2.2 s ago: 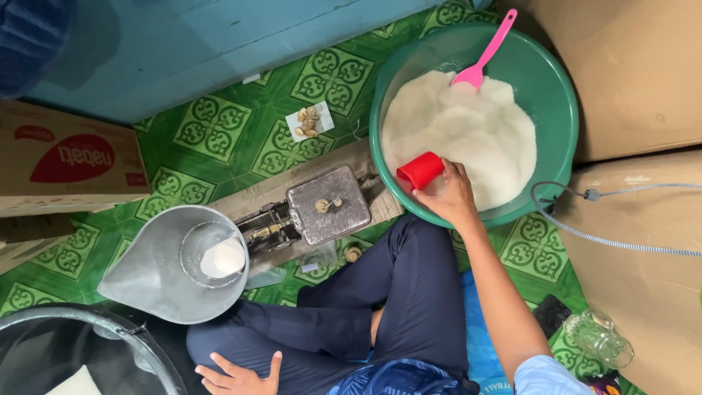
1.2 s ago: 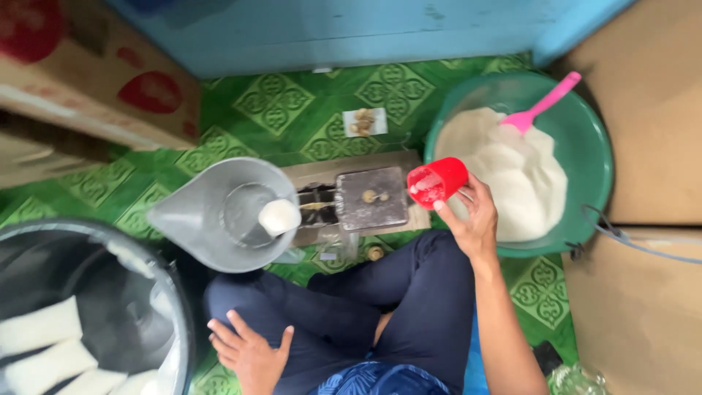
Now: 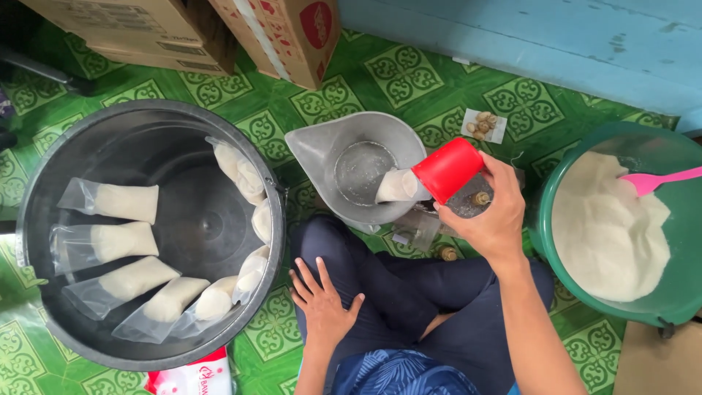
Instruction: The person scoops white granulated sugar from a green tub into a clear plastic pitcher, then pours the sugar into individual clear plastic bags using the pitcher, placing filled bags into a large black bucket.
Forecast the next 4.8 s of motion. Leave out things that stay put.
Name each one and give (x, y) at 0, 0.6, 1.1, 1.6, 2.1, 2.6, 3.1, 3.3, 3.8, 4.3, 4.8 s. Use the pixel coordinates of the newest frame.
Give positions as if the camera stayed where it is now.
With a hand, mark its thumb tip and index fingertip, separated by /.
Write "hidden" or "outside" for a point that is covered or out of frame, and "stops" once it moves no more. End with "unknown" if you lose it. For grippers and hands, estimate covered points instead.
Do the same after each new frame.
red plastic cup: (448, 170) (443, 170) (442, 169) (439, 166) (437, 168) (453, 167) (504, 200) (610, 230) (631, 242) (594, 246) (610, 247)
right hand: (442, 205)/(476, 154) (438, 203)/(473, 155) (438, 201)/(472, 153) (435, 198)/(468, 150) (435, 200)/(468, 152) (444, 199)/(482, 154) (511, 228)/(530, 197) (600, 251)/(637, 238) (605, 257)/(662, 247) (585, 261)/(612, 253) (604, 267)/(637, 257)

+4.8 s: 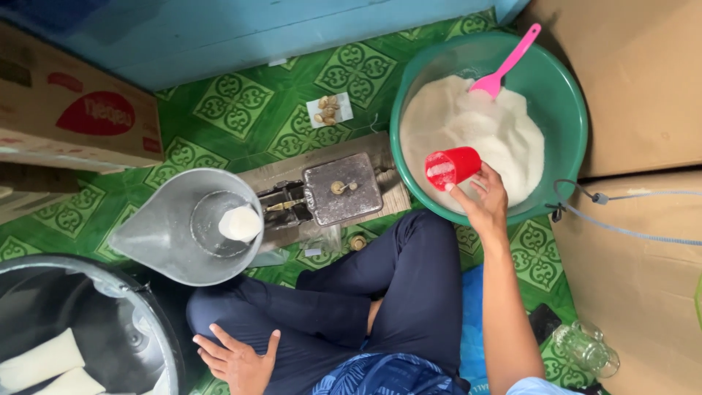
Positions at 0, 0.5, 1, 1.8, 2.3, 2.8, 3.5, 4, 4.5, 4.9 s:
red plastic cup: (452, 168) (319, 179) (209, 209) (183, 224) (196, 217) (269, 196) (437, 164) (431, 165) (451, 163) (355, 168)
left hand: (274, 334)/(213, 329) (271, 330)/(207, 331) (266, 329)/(202, 329) (266, 329)/(203, 327) (266, 328)/(202, 327) (264, 330)/(199, 332) (268, 335)/(203, 333) (272, 335)/(208, 332) (269, 335)/(206, 332) (264, 331)/(199, 333)
right hand: (452, 190)/(479, 163) (330, 210)/(344, 158) (232, 242)/(219, 186) (210, 248)/(183, 202) (221, 245)/(200, 193) (286, 218)/(287, 177) (427, 183)/(456, 156) (426, 182)/(453, 160) (449, 182)/(471, 163) (362, 194)/(378, 155)

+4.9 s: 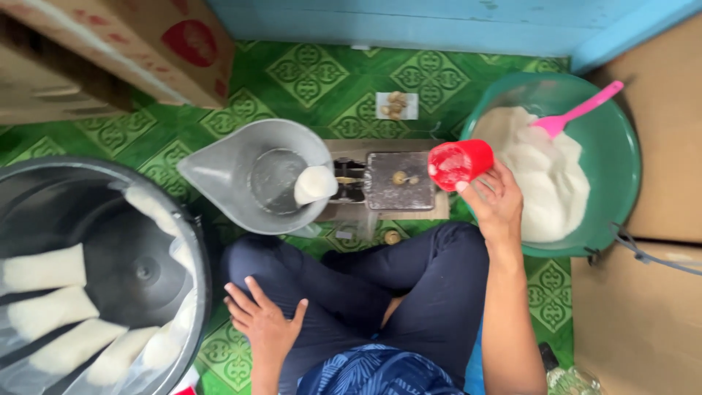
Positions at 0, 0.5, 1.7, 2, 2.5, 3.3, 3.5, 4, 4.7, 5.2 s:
red plastic cup: (460, 163) (348, 156) (310, 162) (312, 161) (332, 156) (506, 193) (539, 200) (504, 197) (553, 204) (449, 177)
right hand: (463, 189)/(484, 157) (353, 190)/(370, 137) (321, 193)/(328, 139) (321, 192)/(330, 138) (336, 190)/(353, 139) (504, 213)/(529, 195) (520, 213)/(561, 199) (494, 211)/(525, 198) (549, 222)/(569, 207) (454, 206)/(476, 169)

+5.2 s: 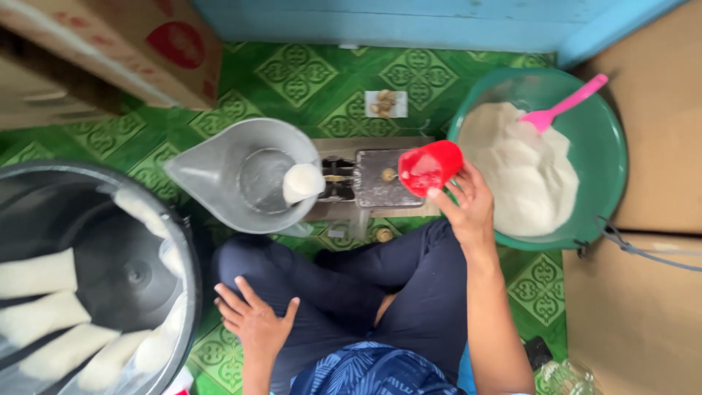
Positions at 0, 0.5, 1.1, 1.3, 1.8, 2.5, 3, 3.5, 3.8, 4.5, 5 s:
red plastic cup: (430, 168) (319, 158) (294, 161) (292, 161) (287, 161) (303, 157) (406, 173) (566, 208) (557, 209) (515, 210) (544, 203)
left hand: (297, 299)/(237, 283) (292, 296)/(234, 280) (292, 296)/(235, 279) (292, 297)/(235, 279) (292, 296)/(235, 279) (290, 297)/(242, 282) (390, 304)/(366, 275) (384, 304)/(372, 275) stops
right hand: (435, 196)/(456, 159) (323, 196)/(341, 138) (302, 196)/(310, 139) (300, 193)/(306, 140) (297, 193)/(302, 140) (306, 189)/(324, 137) (422, 198)/(426, 169) (539, 221)/(592, 200) (541, 228)/(586, 203) (510, 226)/(536, 207) (542, 221)/(564, 205)

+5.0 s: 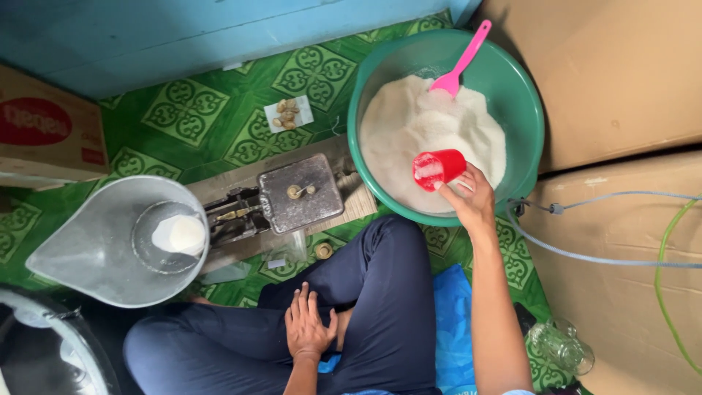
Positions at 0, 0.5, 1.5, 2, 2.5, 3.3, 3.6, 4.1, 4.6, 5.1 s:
red plastic cup: (439, 169) (347, 175) (108, 220) (104, 224) (102, 224) (107, 221) (151, 205) (293, 177) (419, 173) (399, 172)
right hand: (440, 188)/(460, 164) (355, 200)/(371, 162) (137, 253)/(109, 194) (136, 255)/(102, 198) (135, 255)/(101, 199) (137, 253)/(105, 196) (171, 236)/(166, 179) (307, 206)/(317, 158) (412, 196)/(440, 163) (396, 192)/(420, 163)

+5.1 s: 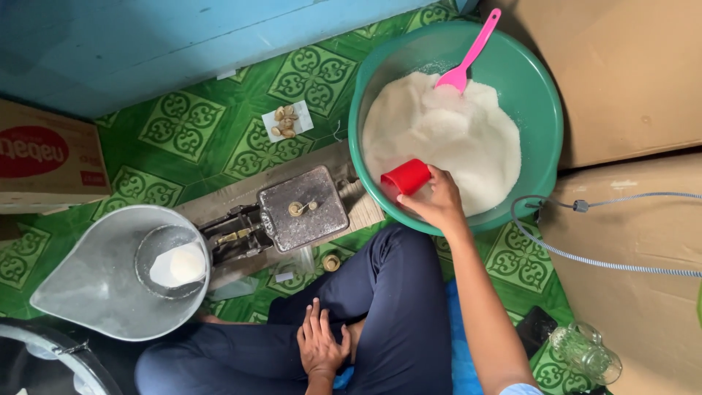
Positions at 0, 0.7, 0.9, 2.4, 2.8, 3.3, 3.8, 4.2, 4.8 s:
red plastic cup: (406, 179) (429, 170) (403, 173) (111, 266) (105, 268) (99, 272) (119, 256) (112, 260) (118, 259)
right hand: (404, 201)/(428, 168) (433, 197)/(453, 163) (409, 202)/(427, 163) (142, 297)/(111, 241) (136, 297)/(102, 245) (133, 300)/(93, 250) (149, 290)/(123, 232) (143, 293)/(114, 237) (146, 291)/(122, 235)

